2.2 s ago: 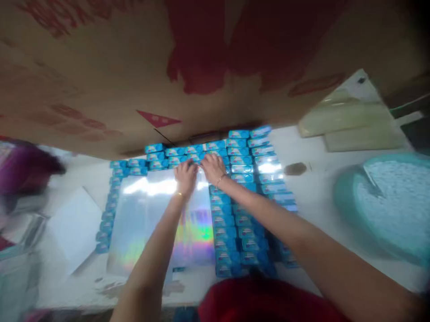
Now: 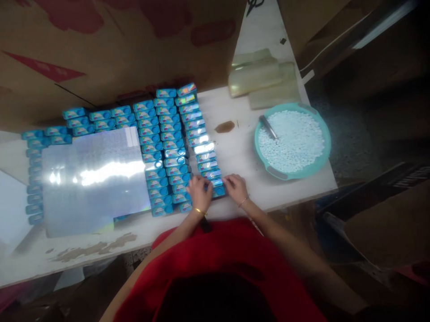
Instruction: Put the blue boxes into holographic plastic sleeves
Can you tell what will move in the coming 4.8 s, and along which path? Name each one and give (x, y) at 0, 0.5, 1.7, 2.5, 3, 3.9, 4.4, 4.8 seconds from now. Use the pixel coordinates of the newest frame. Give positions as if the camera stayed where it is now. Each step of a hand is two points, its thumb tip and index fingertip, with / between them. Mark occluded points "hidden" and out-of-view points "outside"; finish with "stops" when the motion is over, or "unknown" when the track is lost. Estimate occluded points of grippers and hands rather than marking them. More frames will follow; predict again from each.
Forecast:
holographic sticker strip: hidden hidden hidden (206, 193) (218, 194) (219, 192) (217, 196) hidden
left hand: (211, 183)/(210, 185) (207, 195)/(216, 185) (116, 148)/(119, 150) (190, 198)/(186, 201) (211, 195)/(209, 198) (212, 203)/(218, 193) (221, 204)/(220, 177) (212, 192)/(215, 173)
right hand: (223, 179)/(223, 182) (231, 190)/(220, 184) (129, 145)/(124, 136) (224, 181)/(216, 188) (227, 190)/(229, 195) (227, 198)/(220, 190) (225, 176)/(227, 161) (173, 101)/(173, 87)

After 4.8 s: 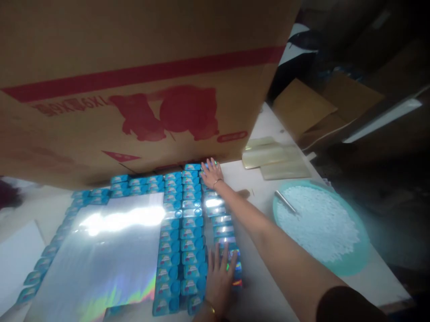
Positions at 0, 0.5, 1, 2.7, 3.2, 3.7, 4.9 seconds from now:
row of blue boxes: (219, 217) (224, 214) (232, 214) (244, 206) (255, 207) stops
holographic sticker sheet: (131, 246) (131, 246) (131, 246) (131, 246) (138, 244) (153, 255) (165, 243)
left hand: (233, 278)/(237, 251) (238, 262)/(243, 243) (274, 262)/(267, 230) (237, 184)/(229, 181) (145, 199)/(146, 193) (146, 199)/(144, 204) (152, 193)/(148, 197)
right hand: (201, 174)/(202, 163) (206, 171)/(207, 162) (221, 167)/(223, 158) (248, 226)/(257, 206) (189, 226)/(188, 213) (153, 201)/(153, 196) (170, 192)/(170, 197)

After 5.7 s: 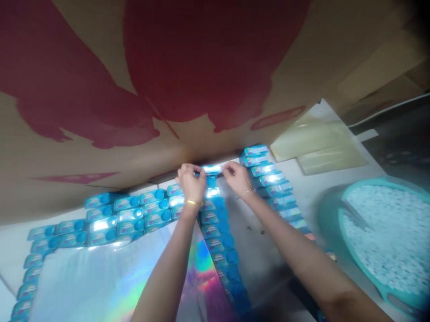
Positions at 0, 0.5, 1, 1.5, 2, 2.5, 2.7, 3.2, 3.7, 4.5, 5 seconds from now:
holographic sticker sheet: (185, 286) (185, 286) (185, 286) (187, 299) (193, 299) (192, 303) (189, 294) (189, 294) (189, 294) (186, 295) (192, 296)
holographic sticker strip: hidden hidden hidden hidden hidden (152, 261) (180, 235) (211, 182) (208, 182) stops
left hand: (201, 170)/(202, 173) (201, 172)/(198, 167) (199, 183)/(206, 171) (162, 233)/(163, 229) (166, 243)/(170, 233) (137, 275)/(131, 277) (165, 242)/(161, 246) (199, 183)/(199, 186) (199, 183)/(197, 179) (161, 221)/(165, 213) (157, 243)/(163, 234)
right hand: (223, 167)/(224, 174) (223, 174)/(222, 169) (222, 181)/(214, 168) (177, 229)/(178, 224) (176, 226)/(176, 226) (172, 241)/(170, 235) (189, 237)/(192, 242) (221, 179)/(222, 183) (220, 180)/(219, 176) (214, 204)/(206, 195) (176, 231)/(167, 230)

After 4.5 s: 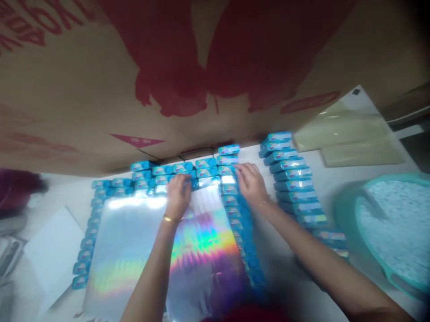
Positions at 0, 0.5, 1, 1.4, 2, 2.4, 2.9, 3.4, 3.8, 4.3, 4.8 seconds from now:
holographic sticker sheet: (203, 247) (207, 251) (206, 251) (203, 252) (204, 250) (204, 250) (204, 250) (204, 250) (204, 250) (203, 254) (215, 260)
holographic sticker strip: hidden hidden hidden (177, 216) (224, 189) (238, 175) (234, 168) (232, 170) stops
left hand: (191, 183)/(194, 178) (185, 201)/(190, 196) (186, 203)/(188, 201) (172, 218)/(172, 220) (215, 187)/(205, 186) (233, 170)/(223, 164) (228, 167)/(222, 160) (225, 171)/(225, 164) (217, 180)/(221, 172) (180, 205)/(179, 206) (186, 212)/(187, 210)
right hand: (236, 175)/(229, 168) (200, 196)/(192, 194) (199, 197)/(191, 190) (193, 195)/(189, 192) (235, 185)/(237, 173) (247, 172)/(246, 174) (247, 167)/(248, 173) (247, 170)/(244, 166) (252, 175)/(244, 168) (185, 203)/(186, 205) (188, 204)/(188, 205)

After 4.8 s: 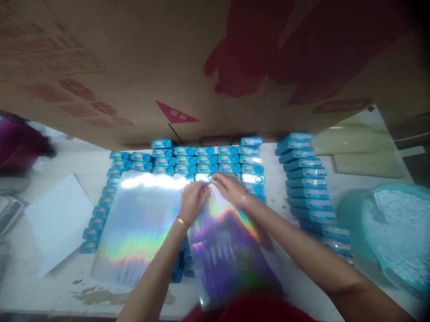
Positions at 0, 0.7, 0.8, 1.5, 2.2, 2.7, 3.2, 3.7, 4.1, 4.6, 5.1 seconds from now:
holographic sticker strip: hidden hidden hidden (252, 175) (258, 168) (255, 168) stops
holographic sticker strip: hidden hidden hidden hidden hidden hidden hidden hidden (208, 214) (258, 192) (263, 177)
left hand: (209, 190)/(209, 189) (210, 201)/(214, 197) (212, 210)/(214, 209) (242, 173)/(239, 177) (251, 165)/(250, 167) (250, 175)/(255, 168) (201, 191)/(203, 185) (203, 197)/(208, 191) (202, 215)/(198, 217) (249, 187)/(244, 190) (254, 176)/(253, 178)
right hand: (212, 182)/(211, 184) (215, 182)/(216, 188) (215, 182)/(214, 187) (265, 173)/(266, 181) (268, 168)/(267, 174) (267, 184)/(257, 174) (224, 184)/(219, 179) (210, 185)/(209, 185) (216, 184)/(210, 184) (270, 189)/(269, 197) (272, 177)/(272, 183)

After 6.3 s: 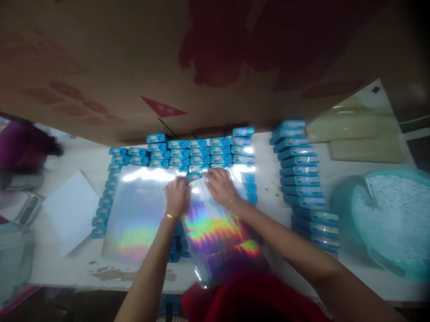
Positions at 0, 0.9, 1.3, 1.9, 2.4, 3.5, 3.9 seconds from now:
holographic sticker strip: hidden hidden hidden (206, 198) (255, 176) (249, 177) (248, 177)
left hand: (190, 187)/(189, 183) (190, 205)/(190, 198) (194, 192)/(198, 187) (196, 202)/(189, 204) (247, 176)/(245, 180) (242, 182)/(247, 174) (213, 184)/(215, 174)
right hand: (208, 181)/(204, 176) (200, 180)/(203, 184) (200, 180)/(202, 183) (222, 189)/(212, 191) (265, 176)/(264, 182) (262, 186)/(255, 175) (265, 182)/(259, 173)

